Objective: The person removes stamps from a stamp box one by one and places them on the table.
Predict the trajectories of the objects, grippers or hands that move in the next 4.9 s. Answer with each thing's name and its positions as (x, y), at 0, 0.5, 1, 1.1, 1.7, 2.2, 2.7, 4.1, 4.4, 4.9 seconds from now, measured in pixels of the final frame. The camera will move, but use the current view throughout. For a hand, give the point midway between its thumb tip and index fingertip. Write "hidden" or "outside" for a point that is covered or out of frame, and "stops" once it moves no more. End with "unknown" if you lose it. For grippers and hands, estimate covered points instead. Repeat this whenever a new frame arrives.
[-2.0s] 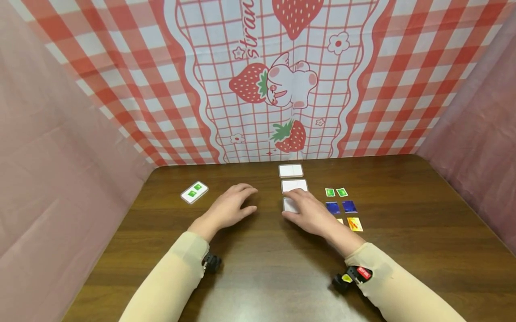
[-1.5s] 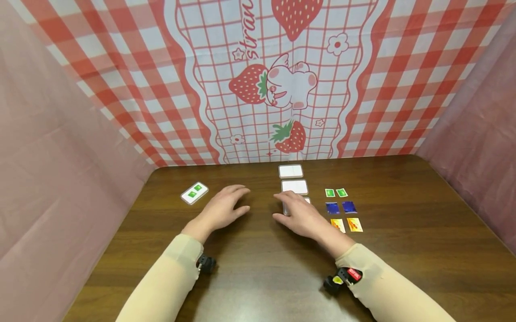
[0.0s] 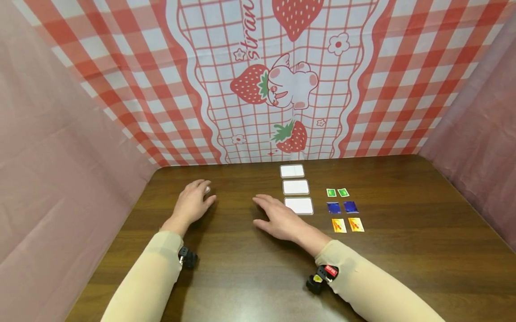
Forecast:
white stamp box base: (198, 192) (198, 192) (198, 193) (198, 193) (209, 195) (226, 199) (242, 206) (276, 230) (280, 232) (281, 232)
clear plastic box lid: (198, 191) (198, 191) (198, 192) (198, 192) (209, 194) (226, 198) (242, 205) (276, 230) (280, 231) (281, 232)
green stamp: (200, 188) (200, 187) (200, 187) (201, 188) (212, 191) (230, 196) (247, 202) (284, 228) (289, 229) (289, 230)
green stamp: hidden hidden (196, 193) (196, 194) (205, 197) (222, 201) (238, 208) (273, 230) (278, 232) (278, 232)
left hand: (218, 188) (210, 189) (205, 191) (205, 191) (214, 194) (232, 199) (247, 206) (282, 229) (286, 232) (287, 231)

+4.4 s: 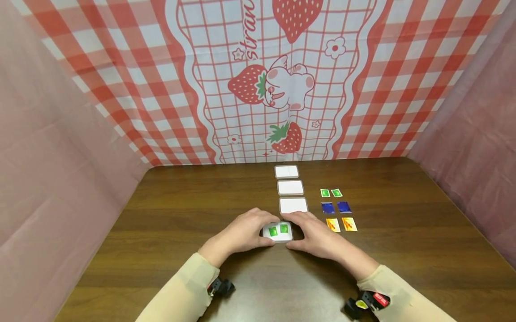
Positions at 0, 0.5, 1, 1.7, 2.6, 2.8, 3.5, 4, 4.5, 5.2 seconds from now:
clear plastic box lid: (277, 231) (278, 231) (278, 230) (278, 230) (268, 218) (262, 214) (245, 207) (242, 209) (243, 209) hidden
left hand: (282, 231) (283, 231) (282, 231) (283, 230) (272, 220) (267, 215) (250, 207) (247, 209) (249, 209) (274, 222)

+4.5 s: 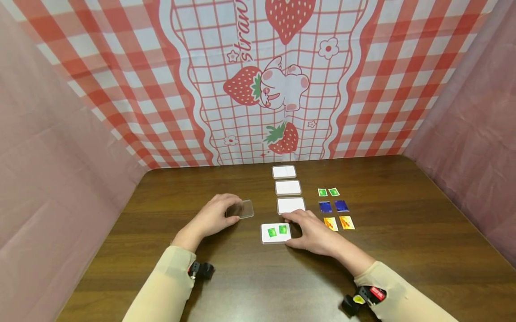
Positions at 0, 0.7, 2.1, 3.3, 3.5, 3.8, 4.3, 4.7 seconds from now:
left hand: (247, 209) (272, 222) (275, 232) stops

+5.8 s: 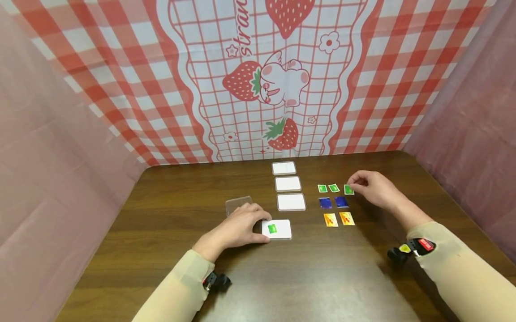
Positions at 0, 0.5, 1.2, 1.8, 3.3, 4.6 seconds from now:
green stamp: (349, 190) (355, 194) (357, 200) stops
right hand: (352, 186) (357, 190) (359, 196) (345, 190) (277, 221) (281, 220)

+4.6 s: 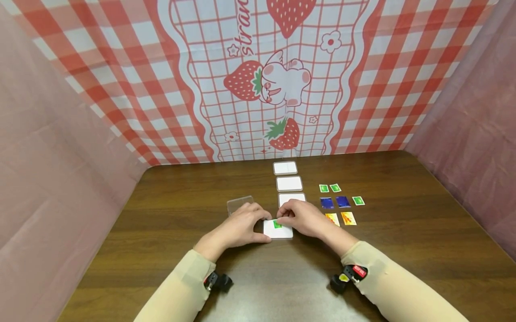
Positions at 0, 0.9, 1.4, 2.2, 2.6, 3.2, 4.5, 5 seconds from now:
green stamp: (277, 224) (279, 222) (287, 215) (323, 203) (348, 198) (371, 196) (376, 198) (375, 198)
right hand: (283, 220) (285, 220) (293, 215) (328, 200) (351, 194) (373, 191) (378, 194) (370, 191)

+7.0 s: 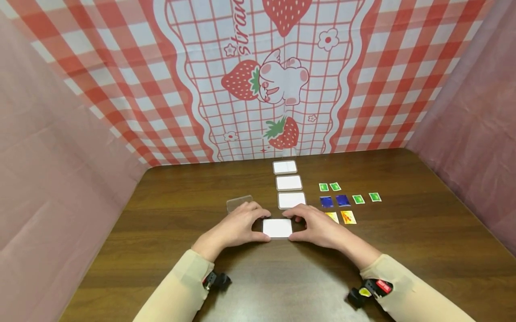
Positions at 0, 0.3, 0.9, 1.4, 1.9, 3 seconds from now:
clear plastic box lid: (239, 204) (240, 204) (242, 205) (241, 206) (241, 206) (257, 209)
left hand: (275, 226) (270, 217) (251, 204) (246, 204) (242, 205) (258, 209)

